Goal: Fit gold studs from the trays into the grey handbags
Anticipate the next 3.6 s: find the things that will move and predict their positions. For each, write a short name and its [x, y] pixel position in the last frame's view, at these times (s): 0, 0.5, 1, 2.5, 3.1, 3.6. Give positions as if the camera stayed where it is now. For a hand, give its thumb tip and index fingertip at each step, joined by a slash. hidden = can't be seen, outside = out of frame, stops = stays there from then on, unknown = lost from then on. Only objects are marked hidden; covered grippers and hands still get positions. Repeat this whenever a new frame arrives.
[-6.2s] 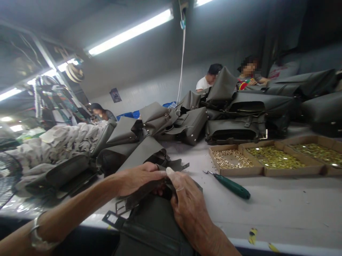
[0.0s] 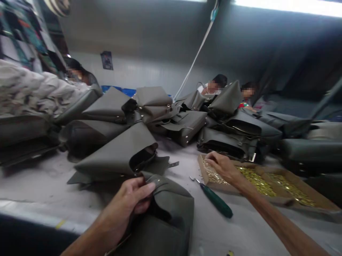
grey handbag: [160, 222] [150, 237] [148, 237] [148, 240] [152, 242] [157, 248]
left hand: [160, 182]/[156, 190] [153, 183]/[155, 185] [151, 184]/[154, 184] [150, 185]/[153, 188] [153, 188]/[153, 190] [157, 190]/[155, 190]
right hand: [204, 160]/[204, 162] [159, 176]/[160, 179] [157, 180]/[158, 185] [148, 180]/[155, 181] [147, 179]/[155, 180] [153, 178]/[159, 181]

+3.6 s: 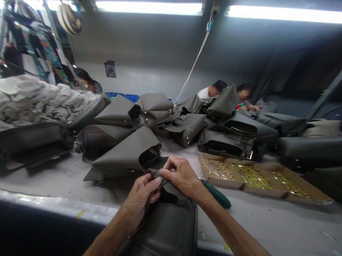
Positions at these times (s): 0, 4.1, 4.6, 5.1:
grey handbag: [167, 224] [176, 217] [177, 211] [175, 207]
left hand: [165, 178]/[163, 181] [126, 207]/[143, 196] unknown

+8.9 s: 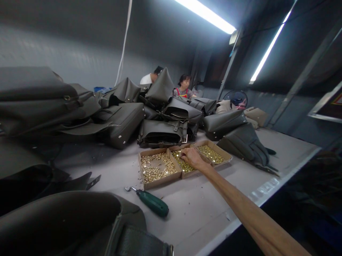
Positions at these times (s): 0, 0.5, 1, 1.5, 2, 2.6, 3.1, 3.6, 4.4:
right hand: [180, 157]/[182, 156] [179, 159]/[181, 156] [139, 152]/[143, 154] unknown

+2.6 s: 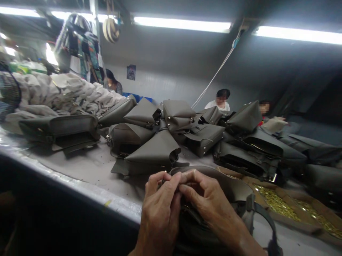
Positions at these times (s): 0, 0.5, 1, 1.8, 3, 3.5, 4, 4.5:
grey handbag: [206, 220] [213, 233] [214, 213] [197, 202] [203, 207] [196, 209] [192, 228] [215, 238]
green-handled hand tool: [240, 214] [240, 214] [240, 214] [240, 214] [240, 214] [240, 214] [240, 214] [269, 214]
flat gold stud cap: hidden hidden [182, 185] [160, 194] hidden hidden hidden hidden
left hand: [175, 190]/[181, 174] [153, 210]/[158, 189] [156, 197]/[157, 180] [155, 184]/[160, 181] [159, 187]/[161, 180] unknown
right hand: [178, 186]/[179, 186] [184, 189]/[184, 194] [187, 186]/[186, 191] [166, 196]/[164, 198] [166, 192]/[173, 195] [165, 201]/[177, 201] [250, 204]/[249, 204] [263, 213]/[254, 200]

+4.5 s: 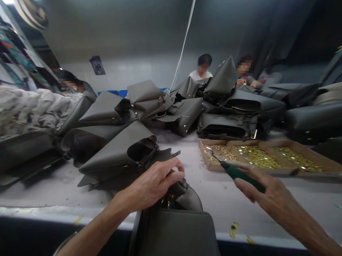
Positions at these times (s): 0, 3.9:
grey handbag: [174, 228] [177, 236]
green-handled hand tool: [240, 176] [213, 231]
left hand: [183, 171]/[185, 178] [168, 180]/[177, 169]
right hand: [234, 177]/[226, 165] [214, 218]/[194, 206]

